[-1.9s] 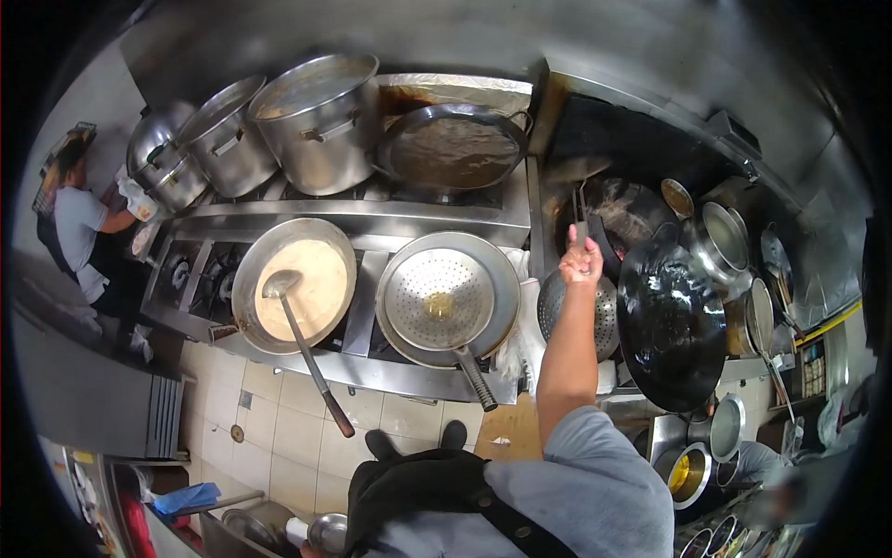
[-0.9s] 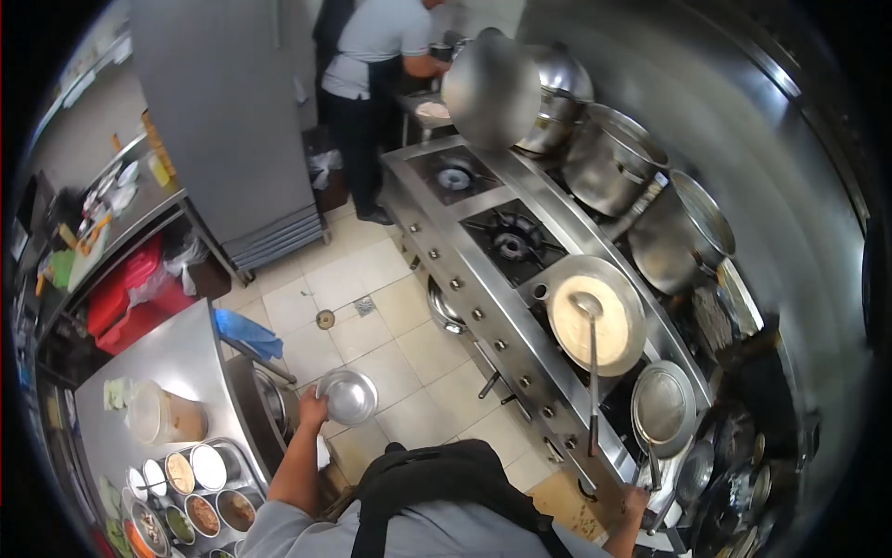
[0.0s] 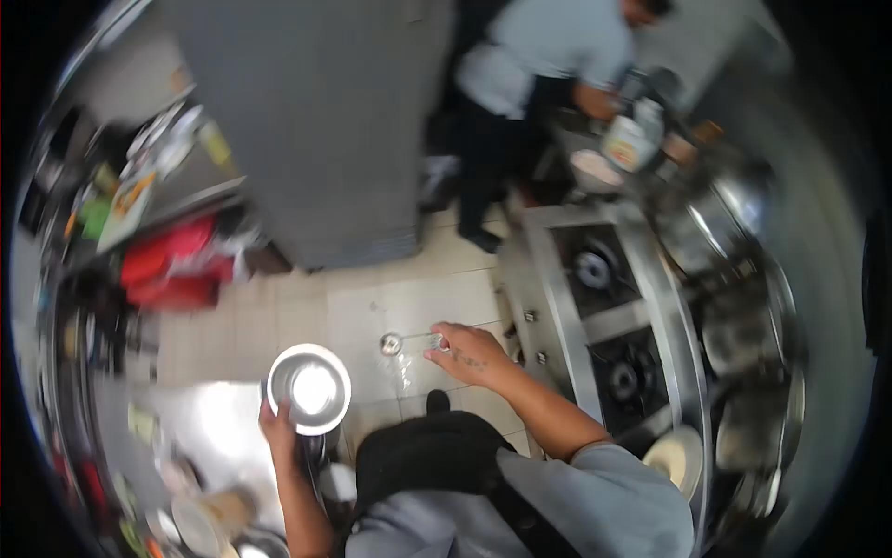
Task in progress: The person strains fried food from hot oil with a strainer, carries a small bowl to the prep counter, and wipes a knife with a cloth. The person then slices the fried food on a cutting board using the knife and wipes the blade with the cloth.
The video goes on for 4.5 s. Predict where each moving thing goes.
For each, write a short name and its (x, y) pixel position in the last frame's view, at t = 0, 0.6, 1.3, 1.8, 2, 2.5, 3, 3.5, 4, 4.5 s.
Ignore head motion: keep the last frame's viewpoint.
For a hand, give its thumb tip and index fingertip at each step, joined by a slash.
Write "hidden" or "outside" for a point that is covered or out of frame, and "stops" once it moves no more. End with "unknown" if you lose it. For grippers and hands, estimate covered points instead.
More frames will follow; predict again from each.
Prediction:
small steel bowl: (309, 389) (214, 324) (180, 276) (145, 311) (125, 268) (128, 172) stops
green plastic bag: (95, 218) (95, 218) (95, 218) (95, 218) (95, 218) (95, 218) (95, 215) (90, 242) (91, 237) (81, 229)
left hand: (286, 397)/(282, 384) (188, 338)/(177, 326) (152, 279)/(144, 264) (119, 313)/(116, 314) (96, 296)/(93, 299) (92, 290)/(94, 294) (86, 254)/(84, 253) (86, 246)/(83, 250) (87, 233)/(81, 238) (72, 220)/(67, 217)
right hand: (432, 353)/(437, 330) (292, 270)/(286, 252) (164, 248)/(160, 247) (130, 284)/(132, 283) (113, 245)/(116, 245) (117, 171)/(120, 177) (98, 216)/(104, 207) (86, 226)/(88, 219) (127, 179)/(131, 177) (147, 182)/(149, 176)

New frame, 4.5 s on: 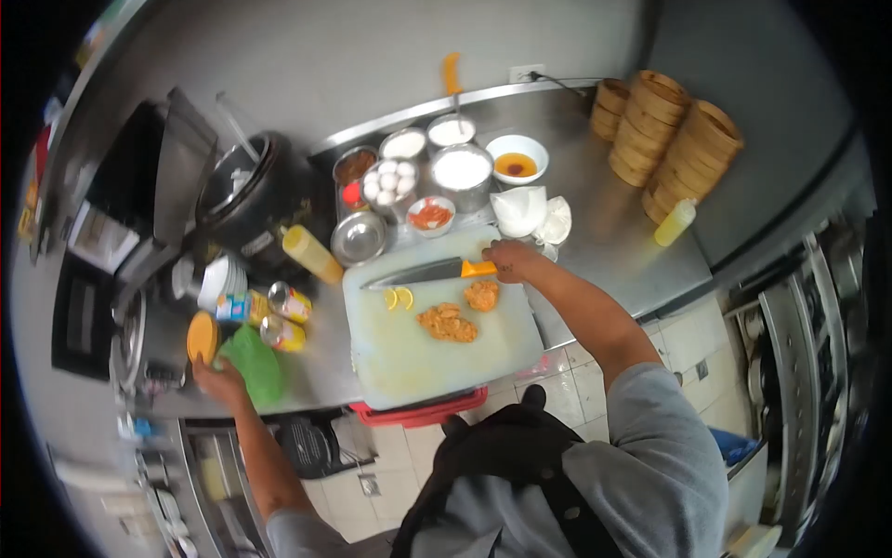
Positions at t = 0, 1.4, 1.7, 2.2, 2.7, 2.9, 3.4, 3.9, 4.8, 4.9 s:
large knife with orange handle: (439, 271) (676, 493) outside outside (601, 548) (584, 545) outside outside (646, 454) (643, 412)
light green cloth: outside outside outside (582, 537) (582, 533) (572, 524) (569, 449) outside stops
fried chicken piece: (432, 322) (432, 322) (432, 322) (432, 322) (432, 322) (432, 322) (432, 322) (432, 322) (449, 319) (456, 315)
left hand: (220, 354)/(202, 349) (417, 300)/(422, 290) (546, 431)/(553, 426) (596, 534)/(603, 534) outside/(596, 551) (589, 550)/(594, 533) (595, 454)/(590, 441) (606, 557)/(612, 535) (440, 346)/(431, 300) (446, 344)/(448, 297)
right hand: (498, 270)/(489, 256) (619, 517)/(629, 516) outside outside outside outside outside outside (606, 481)/(602, 474) (602, 454)/(595, 448)

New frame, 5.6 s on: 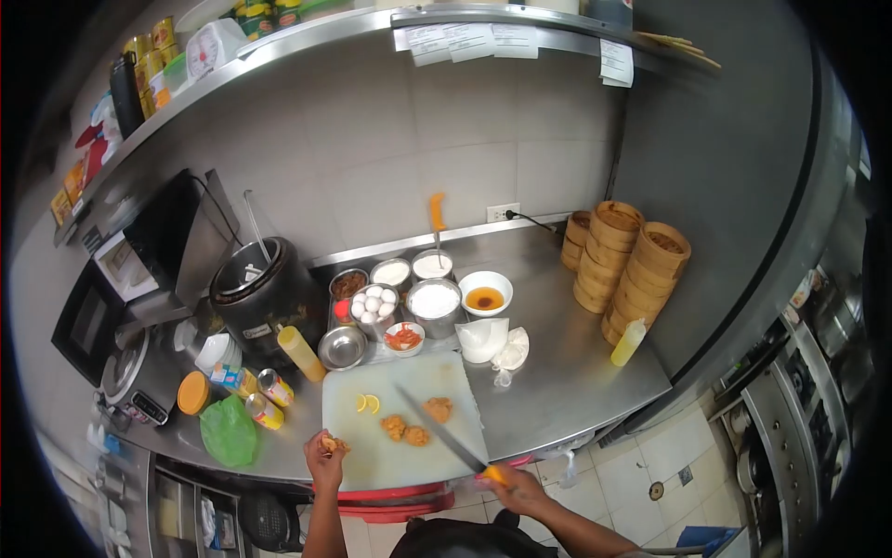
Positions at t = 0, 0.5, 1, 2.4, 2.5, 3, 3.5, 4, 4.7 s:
large knife with orange handle: (453, 442) (396, 458) (381, 446) (375, 458) (373, 458) (370, 458) (362, 454) (344, 446) (366, 451)
fried chicken piece: (333, 445) (344, 457) (340, 454) (345, 461) (347, 462) (356, 461) (353, 460) (351, 463) (357, 454)
left hand: (344, 443)/(328, 425) (356, 472)/(334, 460) (339, 465)/(326, 453) (344, 468)/(328, 456) (348, 469)/(335, 457) (351, 464)/(341, 454) (351, 464)/(341, 453) (352, 468)/(339, 457) (351, 457)/(343, 449)
right hand: (488, 477)/(490, 470) (431, 478)/(437, 467) (417, 466)/(424, 457) (408, 471)/(415, 467) (406, 472)/(413, 467) (402, 466)/(411, 464) (387, 464)/(396, 460) (369, 459)/(378, 456) (395, 466)/(407, 463)

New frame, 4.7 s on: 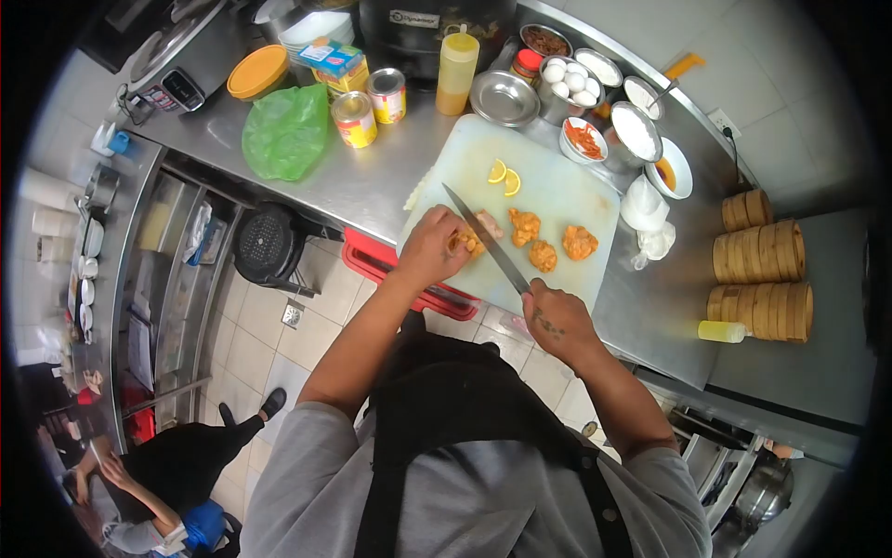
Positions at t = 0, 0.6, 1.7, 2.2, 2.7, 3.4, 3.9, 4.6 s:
large knife with orange handle: (496, 251) (481, 228) (470, 230) (523, 223) (615, 267) hidden hidden (636, 319)
fried chicken piece: (470, 241) (470, 238) (461, 235) (465, 237) (473, 220) stops
left hand: (464, 243)/(460, 227) (454, 244)/(453, 231) (454, 251)/(452, 239) (460, 262)/(452, 245) (530, 276)/(534, 253) (404, 486)/(383, 485) (382, 508)/(358, 508) (412, 465)/(392, 449)
right hand: (527, 295)/(539, 298) (510, 272)/(520, 273) (501, 266)/(508, 269) (548, 277)/(553, 276) (618, 309)/(617, 320) (596, 308)/(599, 313) (615, 315)/(614, 323) (635, 331)/(641, 326)

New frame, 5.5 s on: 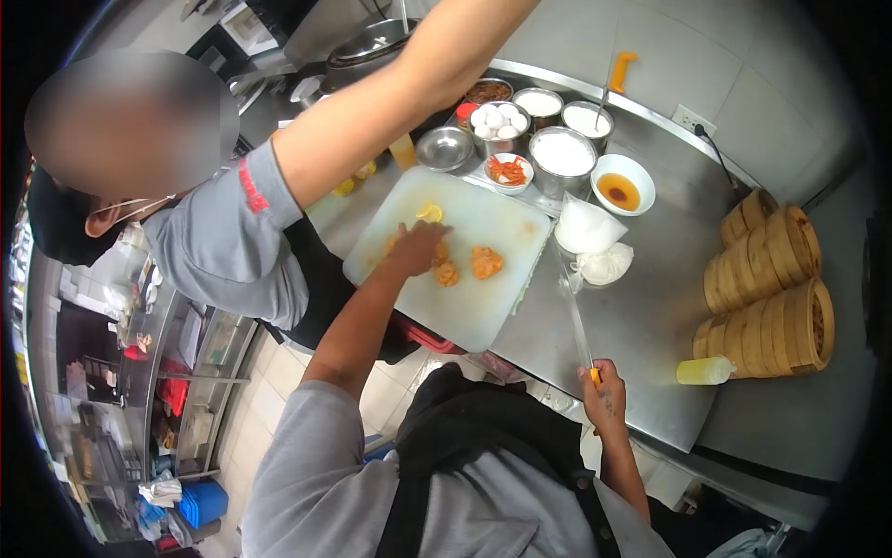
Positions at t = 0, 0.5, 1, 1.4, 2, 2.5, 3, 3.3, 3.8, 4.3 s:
large knife with orange handle: (580, 332) (555, 336) (467, 317) (469, 290) (500, 290) (454, 286) (423, 286) (386, 272) (518, 228) (422, 308)
fried chicken piece: (440, 252) (440, 252) (440, 252) (440, 252) (440, 252) (440, 252) (440, 252) (440, 252) (392, 256) (343, 260)
left hand: (424, 255)/(447, 228) (418, 254)/(411, 223) (410, 270)/(403, 241) (405, 293)/(387, 265) (429, 301)/(424, 282) (392, 291)/(380, 274) (394, 285)/(388, 278) (395, 284)/(390, 279) (432, 235)/(452, 215) (349, 259)/(334, 243)
right hand: (582, 368)/(592, 368) (565, 380)/(575, 378) (494, 353)/(506, 348) (494, 324)/(507, 322) (514, 347)/(523, 339) (482, 319)/(491, 322) (455, 300)/(470, 299) (420, 287)/(433, 287) (515, 275)/(526, 291) (453, 336)/(467, 339)

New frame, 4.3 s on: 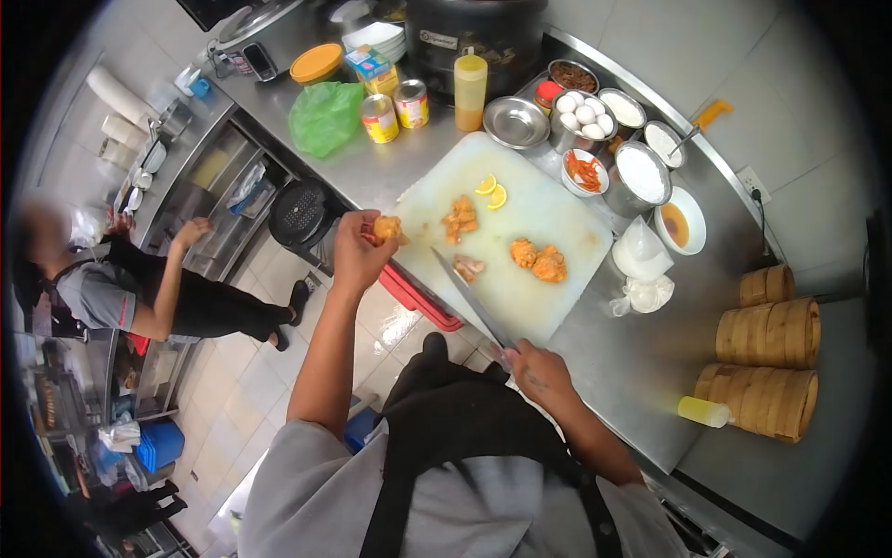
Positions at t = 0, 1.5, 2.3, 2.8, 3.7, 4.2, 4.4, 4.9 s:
large knife with orange handle: (479, 308) (458, 268) (471, 247) (475, 265) (460, 270) (452, 239) (536, 233) (598, 277)
fried chicken piece: (387, 230) (448, 266) (438, 257) (452, 263) (450, 270) (453, 264) stops
left hand: (399, 232)/(383, 209) (444, 270)/(439, 254) (439, 263)/(424, 242) (442, 267)/(441, 257) (444, 270)/(442, 266) (450, 266)/(450, 256) (489, 260)/(491, 237) (495, 227)/(495, 224)
right hand: (514, 348)/(523, 351) (488, 301)/(498, 303) (497, 278)/(507, 282) (506, 297)/(518, 303) (492, 301)/(505, 302) (482, 275)/(493, 273) (546, 286)/(553, 288) (590, 336)/(589, 350)

